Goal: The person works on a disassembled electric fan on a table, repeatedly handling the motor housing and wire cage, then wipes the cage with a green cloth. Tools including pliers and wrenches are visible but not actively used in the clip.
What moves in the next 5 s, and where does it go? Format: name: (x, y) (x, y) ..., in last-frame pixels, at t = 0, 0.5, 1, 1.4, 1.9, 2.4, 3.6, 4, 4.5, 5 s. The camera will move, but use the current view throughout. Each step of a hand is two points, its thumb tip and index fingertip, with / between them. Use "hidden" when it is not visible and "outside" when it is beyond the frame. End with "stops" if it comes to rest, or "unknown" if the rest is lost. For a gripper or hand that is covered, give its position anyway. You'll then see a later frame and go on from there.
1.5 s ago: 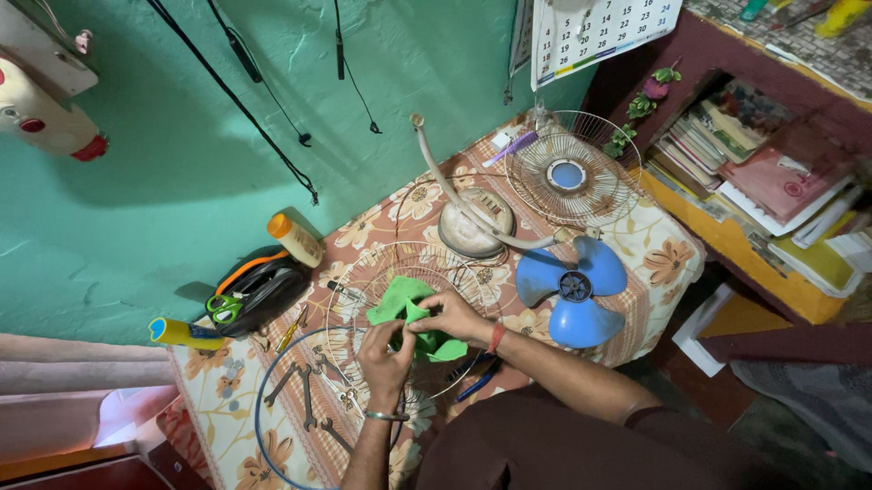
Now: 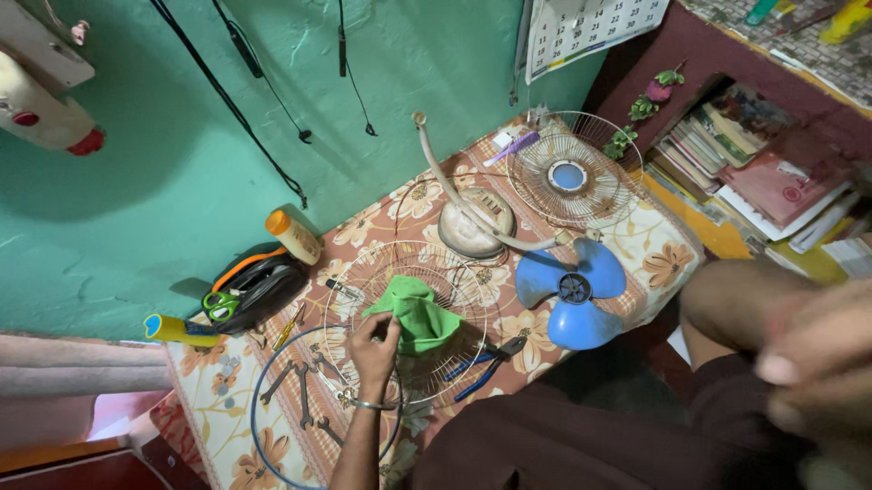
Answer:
green cloth: (414, 314) (402, 312) (409, 314) (410, 315) (412, 305) (411, 306) (400, 314) (402, 313) (391, 329) (394, 329)
left hand: (394, 320)/(391, 314) (380, 315)/(374, 305) (422, 326)/(417, 317) (410, 317)/(403, 309) (425, 326)/(419, 312) (416, 326)/(411, 315) (414, 328)/(415, 320) (416, 325)/(410, 315) (406, 331)/(408, 327) (411, 332)/(411, 327)

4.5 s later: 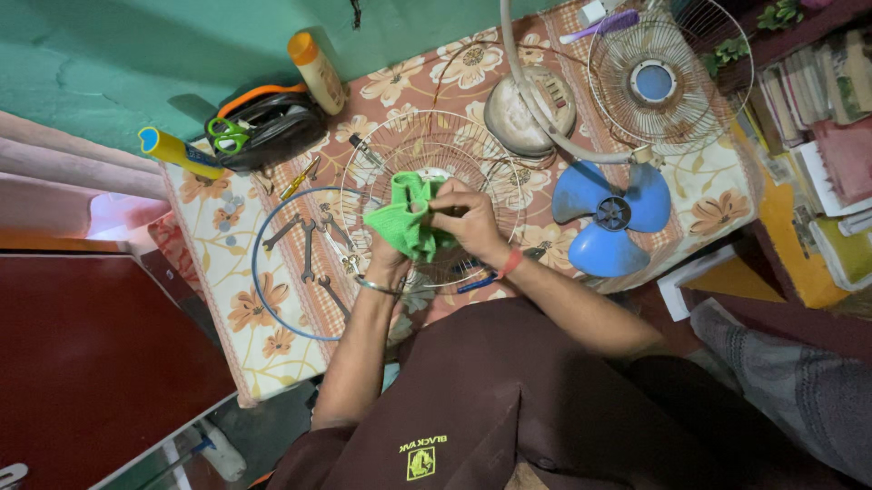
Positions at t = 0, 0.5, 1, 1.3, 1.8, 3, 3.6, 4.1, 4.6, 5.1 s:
green cloth: (407, 216) (410, 218) (240, 199) (243, 214) stops
wire fan cage with motor housing: (432, 200) (432, 200) (432, 200) (451, 201) (457, 177) (444, 190) (430, 187) (422, 188) (418, 185) (414, 181)
left hand: (416, 207)/(418, 203) (422, 211)/(422, 205) (221, 190)/(214, 178) (295, 214)/(275, 204) (372, 186)/(365, 182) (364, 192)/(360, 195) (346, 157)/(347, 168) (337, 158)/(342, 178) (331, 155)/(337, 177) (332, 160)/(335, 173)
right hand: (425, 222)/(427, 210) (446, 213)/(434, 202) (515, 182)/(522, 161) (533, 192)/(542, 180) (536, 171)/(535, 163) unknown

